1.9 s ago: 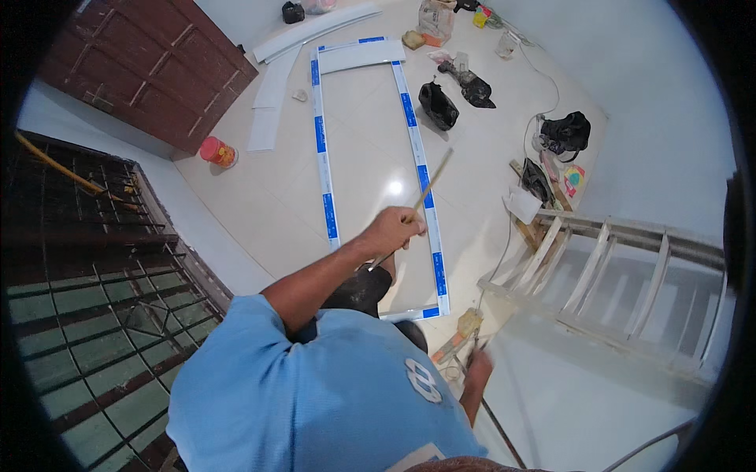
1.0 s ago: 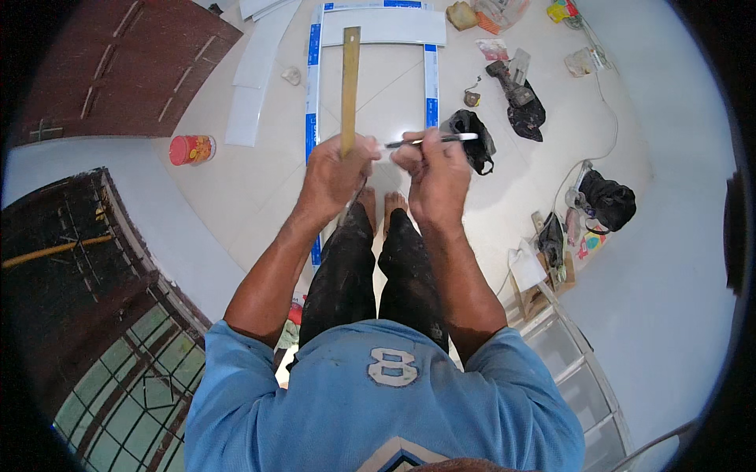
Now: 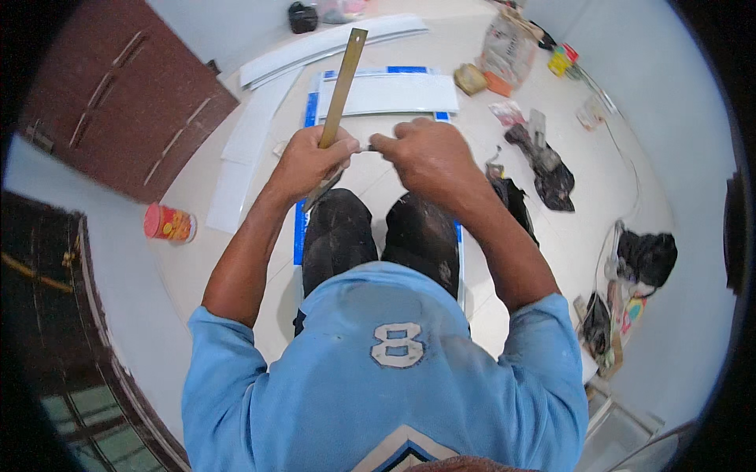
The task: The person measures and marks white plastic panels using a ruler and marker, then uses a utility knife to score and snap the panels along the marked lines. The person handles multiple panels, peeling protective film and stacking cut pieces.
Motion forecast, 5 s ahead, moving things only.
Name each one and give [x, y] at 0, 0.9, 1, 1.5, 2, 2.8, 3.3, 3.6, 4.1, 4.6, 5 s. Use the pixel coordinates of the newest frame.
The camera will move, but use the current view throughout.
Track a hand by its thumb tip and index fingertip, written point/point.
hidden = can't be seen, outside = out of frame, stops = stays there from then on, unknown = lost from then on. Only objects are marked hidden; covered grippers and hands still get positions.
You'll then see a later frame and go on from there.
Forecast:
yellow try square ruler: [335, 112] [399, 132] [400, 129] stops
black marker with white cap: [373, 147] [432, 144] [432, 143] [432, 139] [433, 138] [433, 132] [432, 133] [432, 133] [447, 138] [447, 132] [452, 132]
left hand: [355, 142]/[349, 152] [395, 138]/[403, 123] [395, 134]/[403, 119] [386, 130]/[396, 119] stops
right hand: [399, 156]/[388, 148] [419, 136]/[417, 139] [418, 135]/[416, 137] [422, 132]/[420, 132] [426, 129]/[419, 131] [430, 128]/[432, 123] [430, 128]/[431, 123] [430, 129]/[431, 125] [443, 128]/[444, 125] [442, 124]/[444, 120] [446, 125]/[449, 119]

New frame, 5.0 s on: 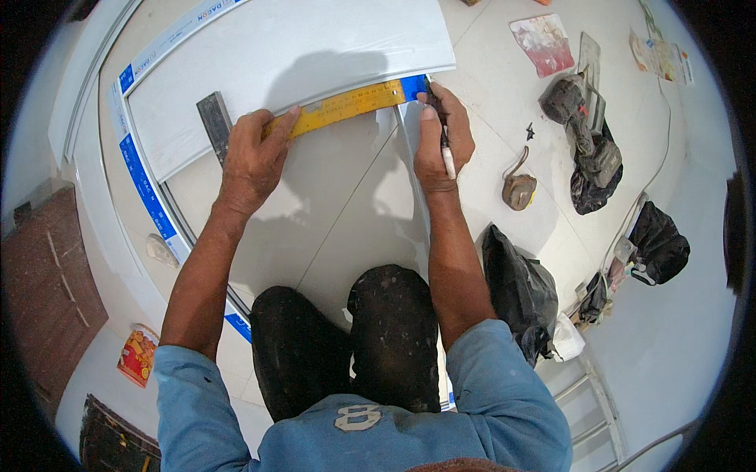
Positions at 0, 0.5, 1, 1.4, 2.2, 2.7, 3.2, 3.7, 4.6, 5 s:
right hand: [427, 108]/[432, 89] [420, 98]/[423, 83] [414, 98]/[416, 88] [415, 97]/[418, 88] [414, 98]/[417, 92] [416, 99]/[419, 92] [416, 100]/[418, 93] [415, 99]/[418, 94] [415, 102]/[415, 96] [429, 100]/[429, 94]

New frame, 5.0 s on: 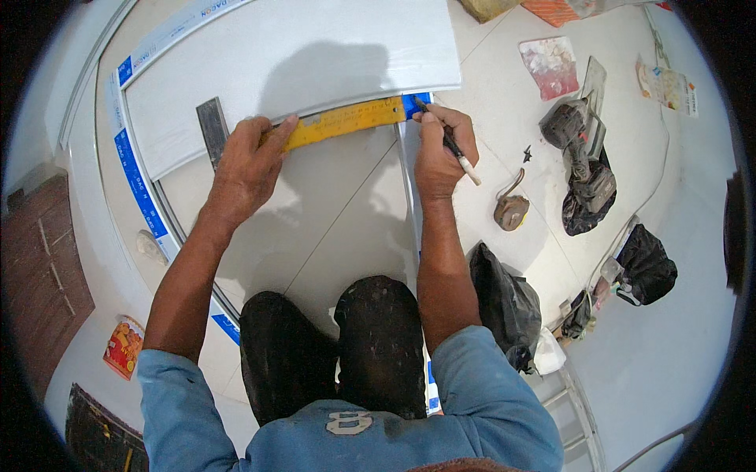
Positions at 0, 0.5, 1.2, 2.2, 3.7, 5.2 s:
yellow try square ruler: [313, 127] [257, 75] [254, 25] [279, 13] stops
black marker with white cap: [450, 143] [443, 136] [447, 139] [483, 125] [411, 8] [406, 7]
left hand: [276, 153]/[292, 119] [223, 116]/[234, 66] [222, 54]/[238, 14] [244, 38]/[266, 2] stops
right hand: [430, 118]/[431, 112] [436, 109]/[442, 101] [451, 114]/[462, 106] [474, 75]/[471, 63] outside outside

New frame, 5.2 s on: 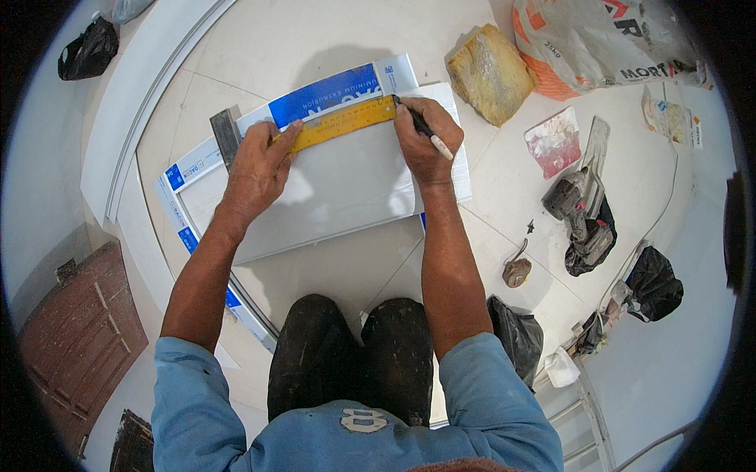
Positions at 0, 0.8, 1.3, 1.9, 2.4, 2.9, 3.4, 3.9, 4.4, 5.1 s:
yellow try square ruler: [312, 132] [311, 132] [313, 133] [475, 240] [481, 228] [415, 211] [423, 193] [417, 177] [410, 168] [412, 167]
black marker with white cap: [424, 127] [425, 128] [441, 130] [454, 314] [479, 251] [432, 218] [424, 228] [420, 238] stops
left hand: [286, 156]/[299, 124] [287, 156]/[298, 123] [283, 156]/[296, 125] [461, 254]/[446, 228] [410, 249]/[412, 229] [388, 169]/[375, 116] [391, 162]/[374, 107] [388, 167]/[374, 110] stops
right hand: [404, 108]/[406, 105] [405, 108]/[407, 106] [421, 110]/[421, 105] [435, 307]/[436, 295] [462, 247]/[458, 246] [403, 215]/[411, 213] [398, 217]/[393, 226] [397, 223]/[394, 226] stops

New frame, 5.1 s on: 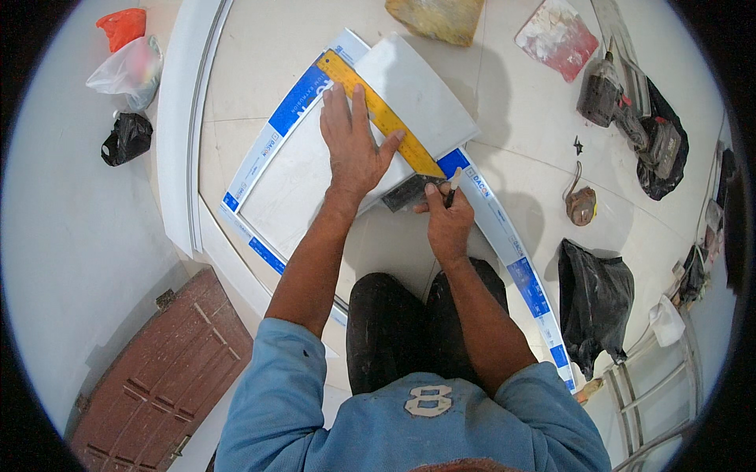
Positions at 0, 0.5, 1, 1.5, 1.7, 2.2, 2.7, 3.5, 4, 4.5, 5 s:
yellow try square ruler: [389, 123] [391, 125] [392, 124] [388, 120] [386, 117] [385, 110] [402, 106] [390, 107] stops
black marker with white cap: [451, 192] [450, 191] [450, 187] [512, 168] [530, 171] [541, 195] stops
left hand: [400, 133]/[357, 89] [399, 138]/[355, 88] [408, 144]/[355, 86] [401, 141]/[350, 82] [399, 134]/[348, 77] [407, 127]/[349, 75] [429, 126]/[367, 74] [229, 184]/[222, 174] [239, 189]/[230, 177] [231, 182]/[221, 170] [368, 229]/[378, 216]
right hand: [429, 187]/[432, 186] [429, 182]/[428, 188] [429, 180]/[427, 190] [499, 172]/[501, 178] [524, 180]/[533, 179] [497, 308]/[505, 291] [541, 296]/[544, 284] [195, 133]/[200, 120] [245, 125]/[243, 120] [248, 202]/[247, 196] [590, 339]/[600, 327]

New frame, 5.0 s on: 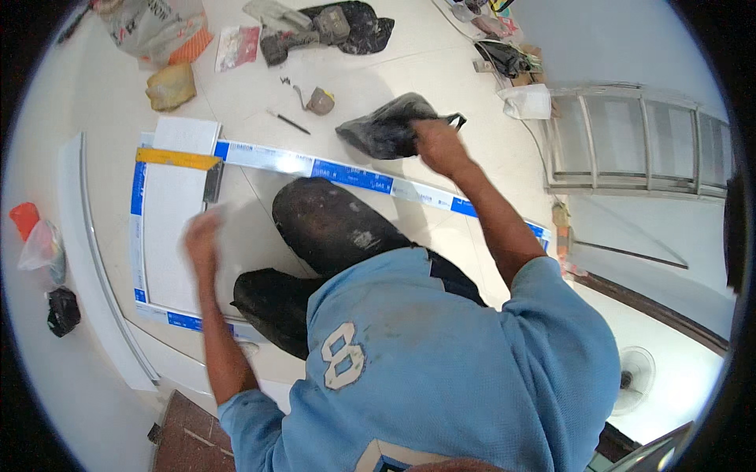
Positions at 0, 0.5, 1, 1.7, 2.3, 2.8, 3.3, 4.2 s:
black plastic tool bag: [387, 129] [370, 124] [397, 121] [436, 148] stops
gray and blue utility knife: hidden hidden hidden [505, 145] [416, 179] [284, 154] [244, 152] [244, 148]
left hand: [210, 229]/[213, 221] [356, 127]/[351, 122] [368, 108]/[364, 100] [413, 120]/[426, 130] [395, 157]/[394, 147] [212, 182]/[192, 179] [197, 170]/[162, 166] [203, 169]/[162, 165]
right hand: [414, 142]/[412, 131] [389, 116]/[383, 118] [412, 124]/[407, 115] [492, 159]/[495, 135] [421, 173]/[409, 151] [277, 177]/[282, 172] [233, 170]/[243, 166] [232, 165]/[239, 161]

